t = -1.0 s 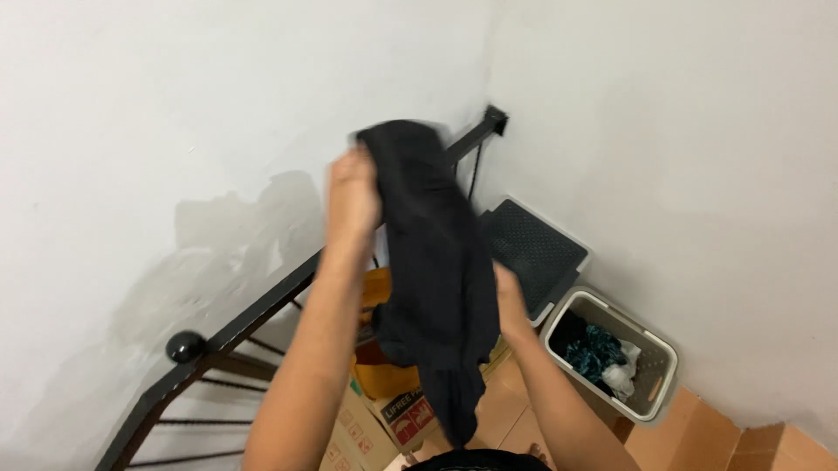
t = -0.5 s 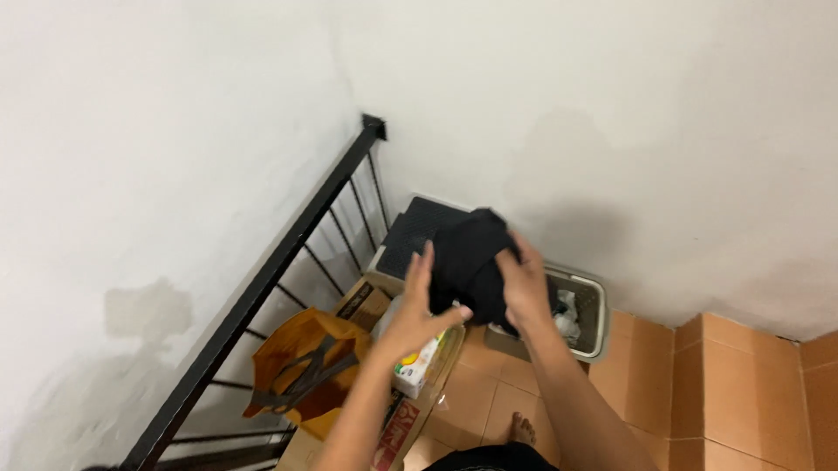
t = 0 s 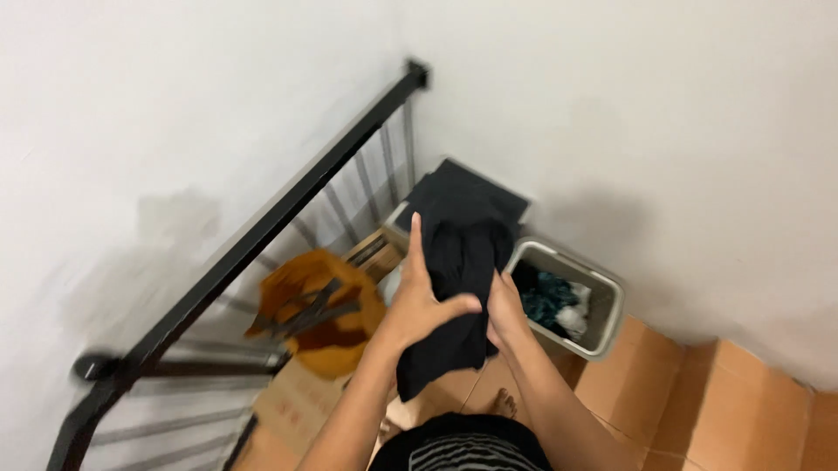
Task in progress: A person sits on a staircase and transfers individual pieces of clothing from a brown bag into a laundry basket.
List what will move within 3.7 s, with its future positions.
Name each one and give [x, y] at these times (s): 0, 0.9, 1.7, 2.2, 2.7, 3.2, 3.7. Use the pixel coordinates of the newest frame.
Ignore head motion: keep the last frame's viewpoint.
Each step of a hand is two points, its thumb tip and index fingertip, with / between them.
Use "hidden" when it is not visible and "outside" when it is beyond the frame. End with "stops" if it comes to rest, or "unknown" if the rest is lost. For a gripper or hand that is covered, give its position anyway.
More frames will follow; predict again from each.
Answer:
black garment: [458, 294] [305, 356] [413, 163] [427, 152] [445, 117] [549, 205] [644, 283]
orange-brown tote bag: [318, 311] [309, 291] [458, 130] [449, 147] [425, 171] stops
left hand: [478, 293]/[421, 221] [305, 335]/[291, 344] [431, 154]/[399, 153] [438, 140]/[419, 148] [464, 115]/[436, 119] [503, 182]/[514, 182] [660, 281]/[622, 249]
right hand: [477, 265]/[472, 257] [358, 311]/[362, 305] [495, 152]/[490, 146] [482, 154]/[476, 152] [487, 151]/[499, 135] [601, 234]/[614, 231] [672, 271]/[680, 266]

